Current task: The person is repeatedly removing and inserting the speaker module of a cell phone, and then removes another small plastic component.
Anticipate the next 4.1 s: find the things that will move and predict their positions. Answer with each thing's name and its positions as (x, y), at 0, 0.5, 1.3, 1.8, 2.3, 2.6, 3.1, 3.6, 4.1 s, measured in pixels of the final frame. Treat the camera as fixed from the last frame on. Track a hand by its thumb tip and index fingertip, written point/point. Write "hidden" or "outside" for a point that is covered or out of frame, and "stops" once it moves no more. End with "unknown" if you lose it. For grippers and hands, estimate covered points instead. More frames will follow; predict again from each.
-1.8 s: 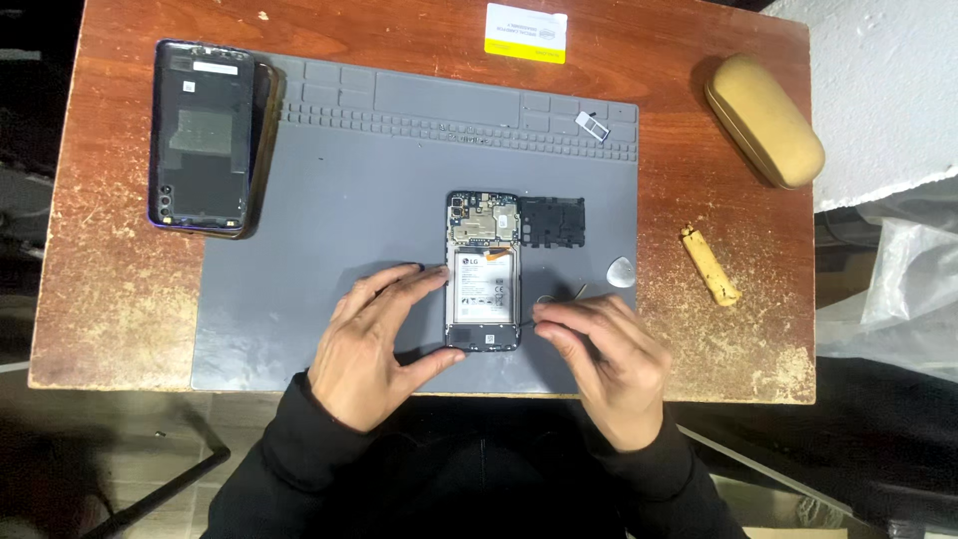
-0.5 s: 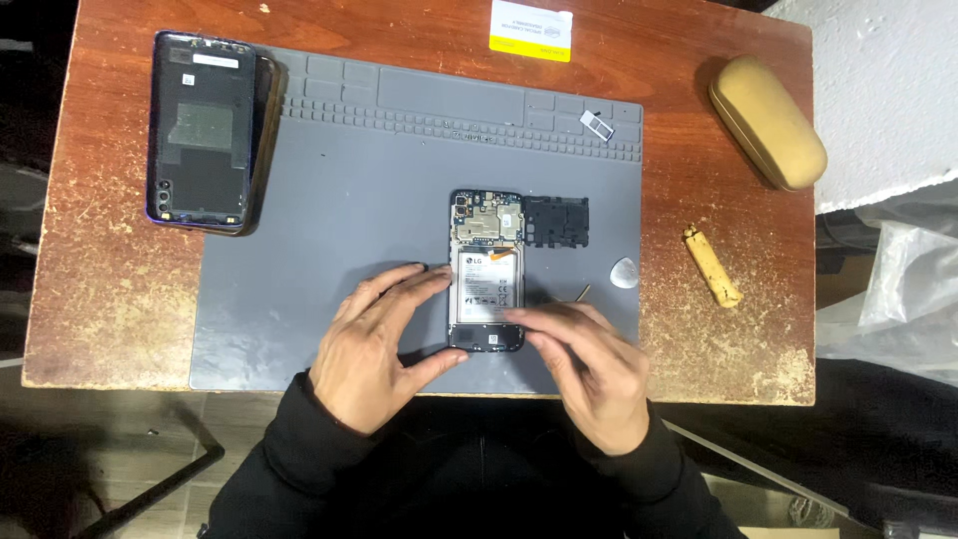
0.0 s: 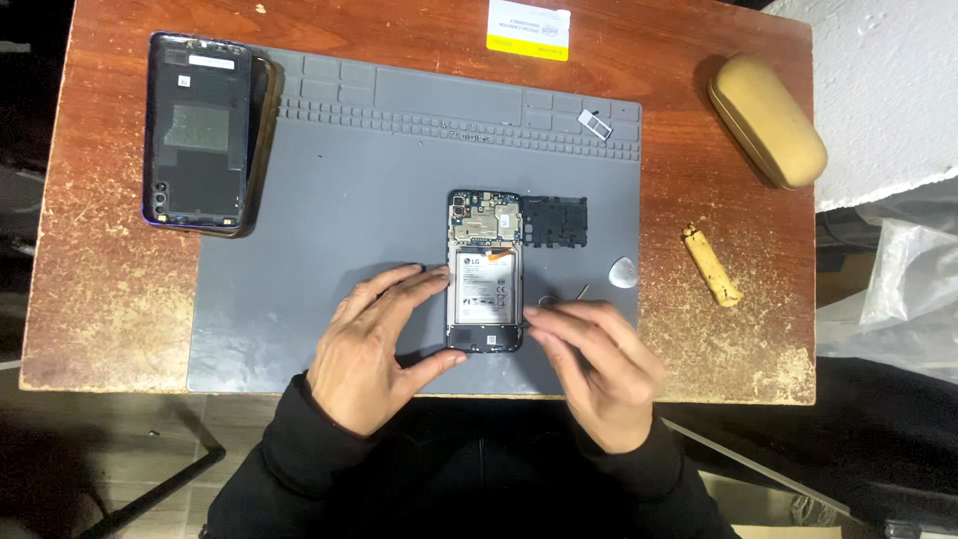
left hand: (463, 355)/(443, 277) (463, 355)/(443, 279) (465, 353)/(446, 280) (466, 355)/(446, 279) (465, 355)/(445, 281) (469, 354)/(451, 283) (487, 355)/(475, 292) stops
right hand: (533, 327)/(531, 312) (547, 330)/(534, 309) (543, 334)/(541, 316) (547, 336)/(537, 316) (554, 331)/(537, 315) (534, 340)/(538, 310) (530, 344)/(538, 333) (549, 341)/(538, 317) (547, 337)/(541, 321)

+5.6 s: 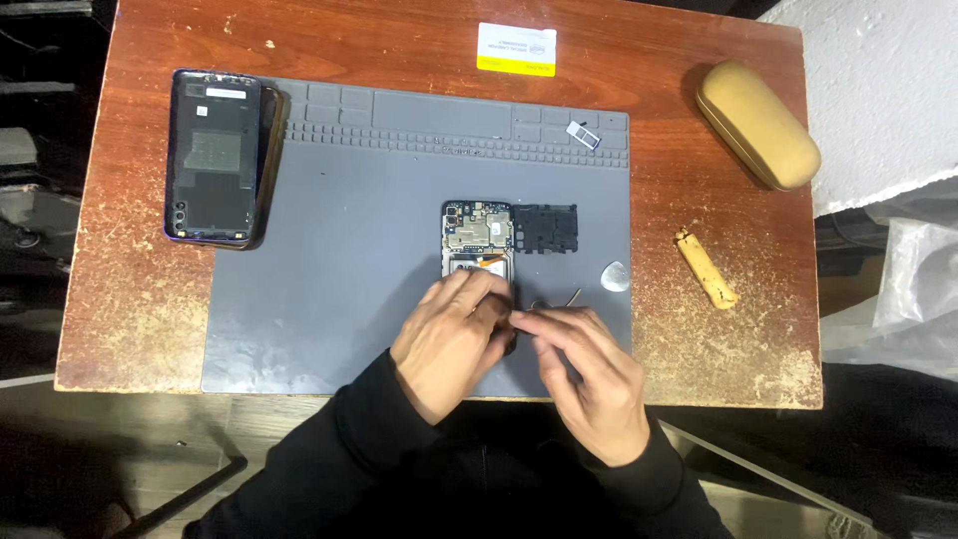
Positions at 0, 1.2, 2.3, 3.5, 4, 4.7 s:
small black precision screwdriver: hidden (568, 323) (518, 337) (499, 331) stops
left hand: (504, 326)/(501, 316) (444, 149)/(440, 157) (481, 348)/(468, 315) (482, 351)/(465, 316) (482, 350)/(468, 319) (494, 346)/(485, 326)
right hand: (541, 340)/(520, 319) (582, 324)/(578, 315) (530, 338)/(525, 325) (511, 333)/(495, 314) (517, 332)/(507, 321) (512, 332)/(500, 305)

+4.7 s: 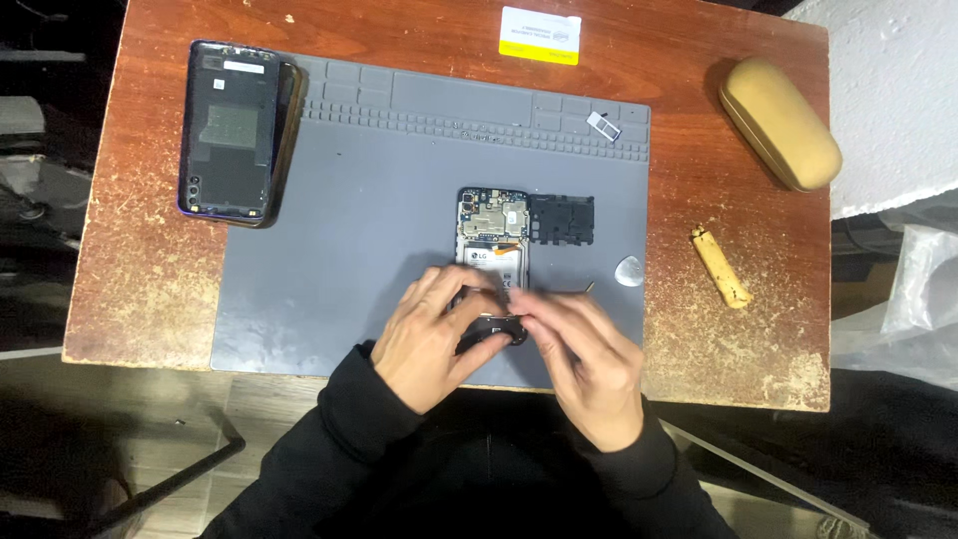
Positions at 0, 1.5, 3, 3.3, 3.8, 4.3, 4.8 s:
small black precision screwdriver: (516, 317) (518, 314) (589, 302) (560, 310) (496, 314) stops
left hand: (507, 335)/(499, 315) (511, 297)/(494, 303) (441, 124)/(439, 128) (465, 233)/(458, 220) (479, 332)/(469, 306) stops
right hand: (528, 320)/(518, 293) (524, 325)/(514, 299) (586, 309)/(609, 286) (563, 315)/(575, 309) (504, 317)/(511, 307) stops

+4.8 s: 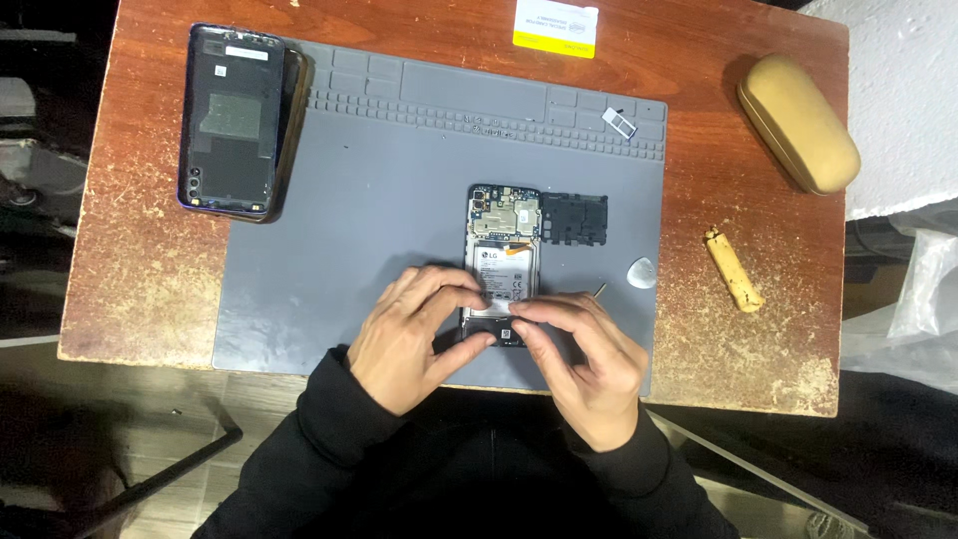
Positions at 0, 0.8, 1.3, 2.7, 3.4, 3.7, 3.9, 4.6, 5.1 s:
small black precision screwdriver: (507, 317) (495, 318) (500, 320) (483, 318) (501, 323) (506, 326) (508, 324) (514, 320) (553, 317)
right hand: (518, 322)/(522, 312) (511, 327)/(504, 310) (517, 326)/(503, 303) (500, 334)/(499, 309) (522, 326)/(500, 308) (512, 334)/(502, 304) (519, 331)/(492, 324) (526, 322)/(511, 307) (576, 312)/(555, 305)

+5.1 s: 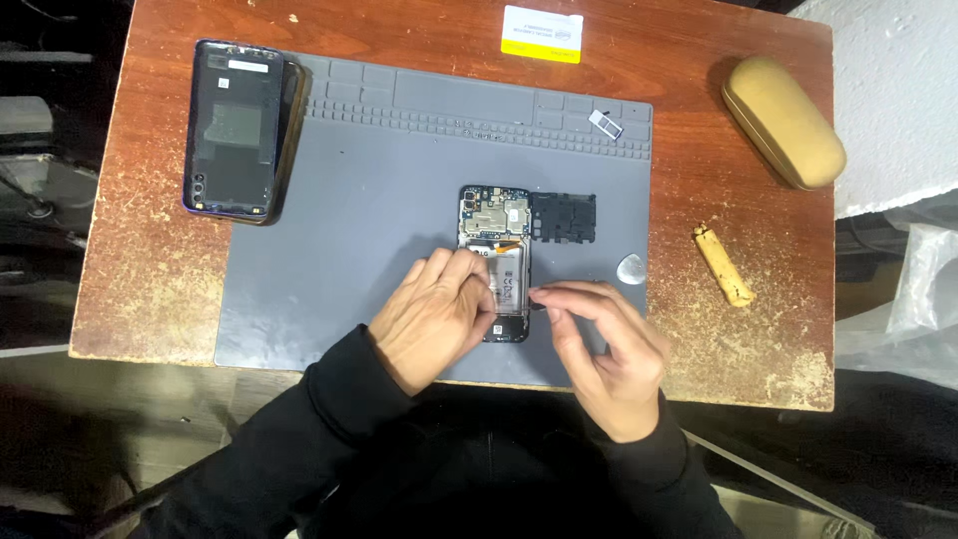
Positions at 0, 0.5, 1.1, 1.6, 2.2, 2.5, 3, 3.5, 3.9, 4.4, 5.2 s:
small black precision screwdriver: (536, 307) (513, 310) (497, 311) (490, 320) hidden hidden hidden (506, 303) (551, 292) (563, 291) (487, 312)
left hand: (486, 317)/(469, 315) (474, 310)/(469, 308) (480, 321)/(473, 313) (483, 317)/(479, 312) (485, 320)/(469, 307) (485, 317)/(468, 304) (485, 319)/(469, 304) (487, 316)/(473, 303) (457, 205)/(452, 205) (447, 123)/(441, 128) (472, 338)/(456, 292)
right hand: (558, 302)/(538, 295) (536, 312)/(515, 303) (515, 314)/(499, 296) (499, 322)/(476, 306) (499, 323)/(486, 308) (499, 317)/(487, 297) (499, 315)/(486, 299) (525, 305)/(500, 290) (573, 285)/(558, 273) (581, 289)/(572, 278) (497, 315)/(502, 302)

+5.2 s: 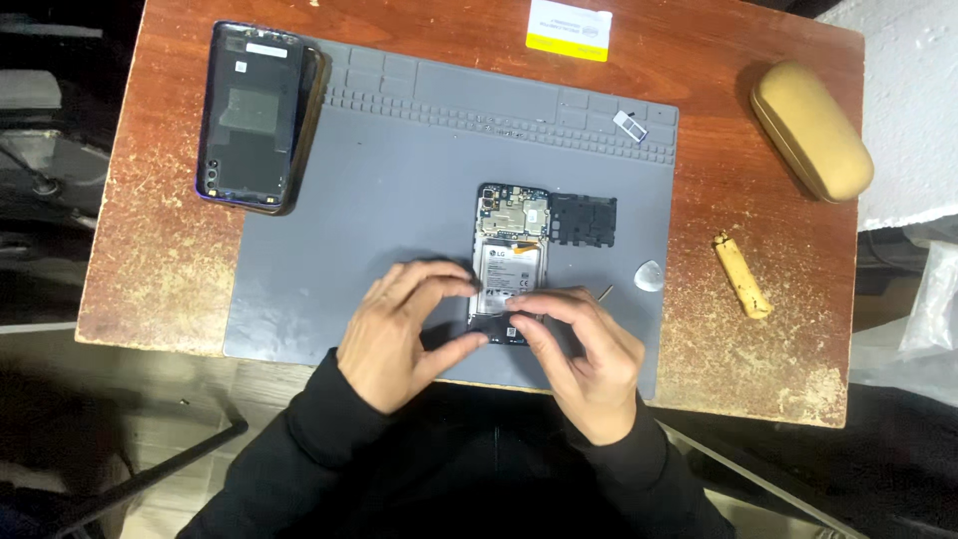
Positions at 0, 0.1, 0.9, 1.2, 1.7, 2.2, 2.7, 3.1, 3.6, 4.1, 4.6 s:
small black precision screwdriver: (504, 314) (492, 314) (476, 313) (474, 314) (464, 321) hidden hidden hidden hidden hidden (468, 314)
left hand: (486, 339)/(471, 291) (483, 339)/(469, 292) (481, 337)/(467, 297) (480, 337)/(466, 297) (480, 335)/(465, 300) (472, 321)/(470, 308) (476, 318)/(477, 310) (478, 315)/(482, 306) (474, 316)/(482, 308) (479, 316)/(486, 305) (465, 310)/(460, 302)
right hand: (515, 317)/(521, 305) (503, 318)/(509, 306) (491, 313)/(486, 304) (483, 314)/(480, 304) (475, 321)/(452, 304) (477, 317)/(458, 302) (470, 317)/(445, 290) (471, 315)/(443, 292) (473, 317)/(458, 297) (480, 313)/(454, 286) (478, 310)/(447, 291)

